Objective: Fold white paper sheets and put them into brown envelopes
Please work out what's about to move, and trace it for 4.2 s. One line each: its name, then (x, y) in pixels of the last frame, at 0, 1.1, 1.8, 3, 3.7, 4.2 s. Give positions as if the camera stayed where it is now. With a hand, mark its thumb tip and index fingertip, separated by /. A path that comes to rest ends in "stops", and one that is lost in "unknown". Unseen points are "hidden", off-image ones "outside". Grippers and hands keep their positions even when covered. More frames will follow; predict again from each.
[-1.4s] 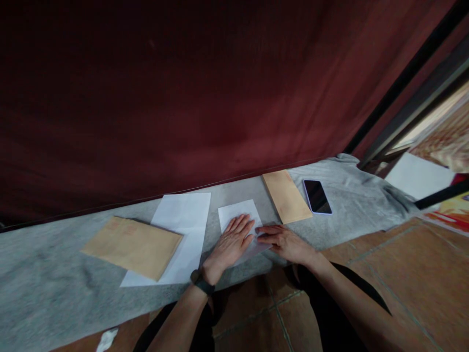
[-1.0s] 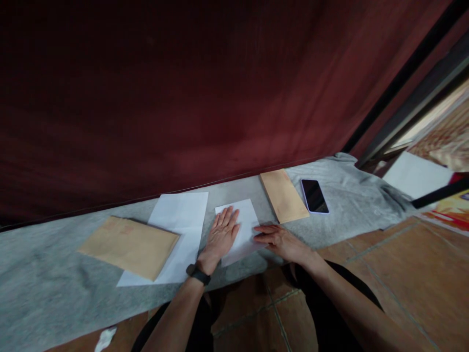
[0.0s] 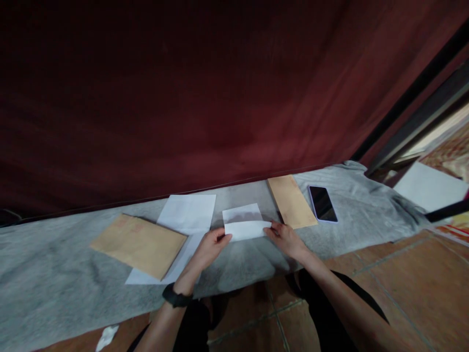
left hand: (232, 236)/(236, 236) (227, 223)/(225, 223) (226, 219)/(223, 220) (231, 220)/(230, 215) (257, 238)/(246, 217) (254, 241)/(240, 221)
right hand: (266, 229)/(266, 234) (261, 217)/(264, 219) (253, 216)/(254, 210) (243, 227)/(242, 213) (251, 227)/(248, 213) (261, 224)/(261, 209)

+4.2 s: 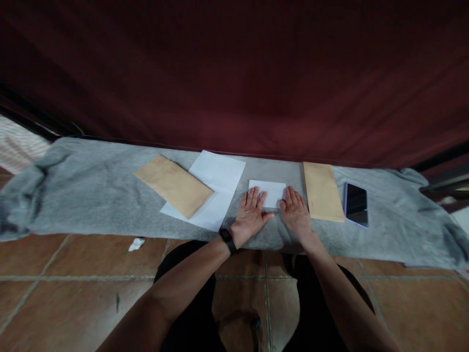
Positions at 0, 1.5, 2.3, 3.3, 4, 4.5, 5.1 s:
folded white paper sheet: (267, 195) (267, 192) (272, 186) (270, 191) stops
left hand: (272, 215)/(264, 193) (274, 200)/(270, 186) (278, 203)/(277, 185) (254, 194)/(252, 182) (253, 196)/(251, 186) (276, 200)/(275, 187) (264, 195)/(258, 180)
right hand: (283, 202)/(287, 189) (281, 201)/(280, 190) (286, 190)/(283, 190) (289, 195)/(289, 185) (266, 206)/(266, 193) (272, 208)/(268, 193) (282, 201)/(285, 189)

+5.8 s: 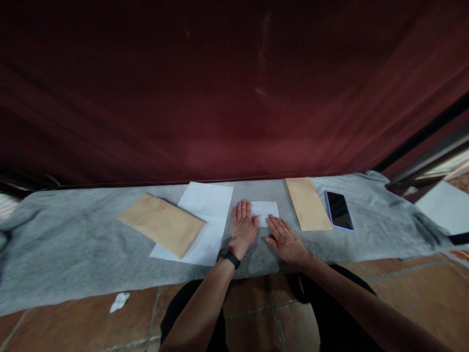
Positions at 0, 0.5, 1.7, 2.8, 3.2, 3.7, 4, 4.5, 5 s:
left hand: (256, 217)/(248, 203) (272, 238)/(267, 219) (272, 248)/(263, 228) (263, 238)/(260, 221) (255, 222)/(248, 208) (256, 219)/(250, 205) (262, 224)/(259, 209) stops
right hand: (267, 239)/(267, 221) (267, 223)/(261, 213) (256, 227)/(248, 221) (254, 221)/(250, 209) (265, 224)/(263, 210) (272, 227)/(273, 211) (270, 236)/(268, 219) (279, 241)/(275, 223) (280, 227)/(277, 217)

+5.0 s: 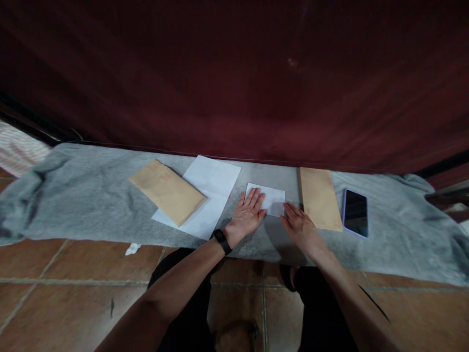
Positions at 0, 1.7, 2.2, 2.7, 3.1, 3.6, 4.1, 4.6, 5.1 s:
right hand: (282, 218)/(281, 207) (280, 203)/(280, 204) (281, 199)/(281, 202) (289, 195)/(288, 198) (280, 199)/(280, 186) (266, 212)/(265, 198) (268, 213)/(268, 199) (278, 221)/(282, 205) (279, 227)/(288, 211)

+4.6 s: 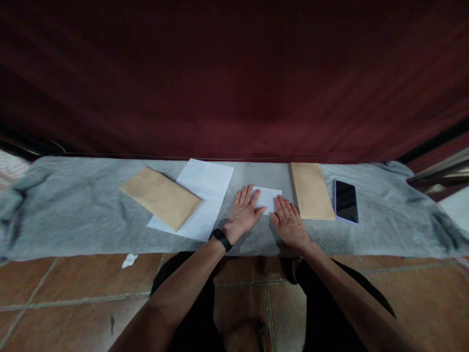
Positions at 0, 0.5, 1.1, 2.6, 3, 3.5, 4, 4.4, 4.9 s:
left hand: (263, 209)/(258, 191) (264, 209)/(258, 192) (261, 207)/(254, 190) (267, 205)/(266, 190) (256, 206)/(251, 190) (255, 207)/(250, 191) (245, 207)/(242, 192) (261, 218)/(265, 206) (252, 213)/(262, 208)
right hand: (273, 216)/(276, 200) (275, 222)/(282, 206) (266, 230)/(274, 212) (275, 230)/(276, 213) (278, 227)/(276, 214) (261, 227)/(264, 210) (272, 229)/(276, 211) (268, 225)/(269, 209) (271, 218)/(269, 205)

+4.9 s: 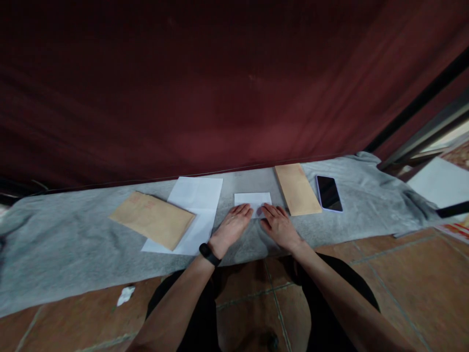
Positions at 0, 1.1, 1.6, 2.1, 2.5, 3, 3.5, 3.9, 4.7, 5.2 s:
left hand: (245, 219)/(254, 213) (234, 204)/(237, 204) (235, 208)/(237, 202) (253, 213)/(247, 197) (245, 213)/(237, 199) (250, 222)/(244, 205) (245, 221)/(241, 205) (244, 221)/(239, 206) (255, 236)/(255, 217) (255, 235)/(249, 215)
right hand: (264, 221)/(260, 209) (268, 204)/(268, 192) (252, 219)/(251, 206) (257, 220)/(256, 206) (263, 221)/(266, 205) (265, 216)/(265, 204) (254, 220)/(252, 206) (259, 219)/(259, 204) (259, 214)/(258, 203) (255, 220)/(253, 206)

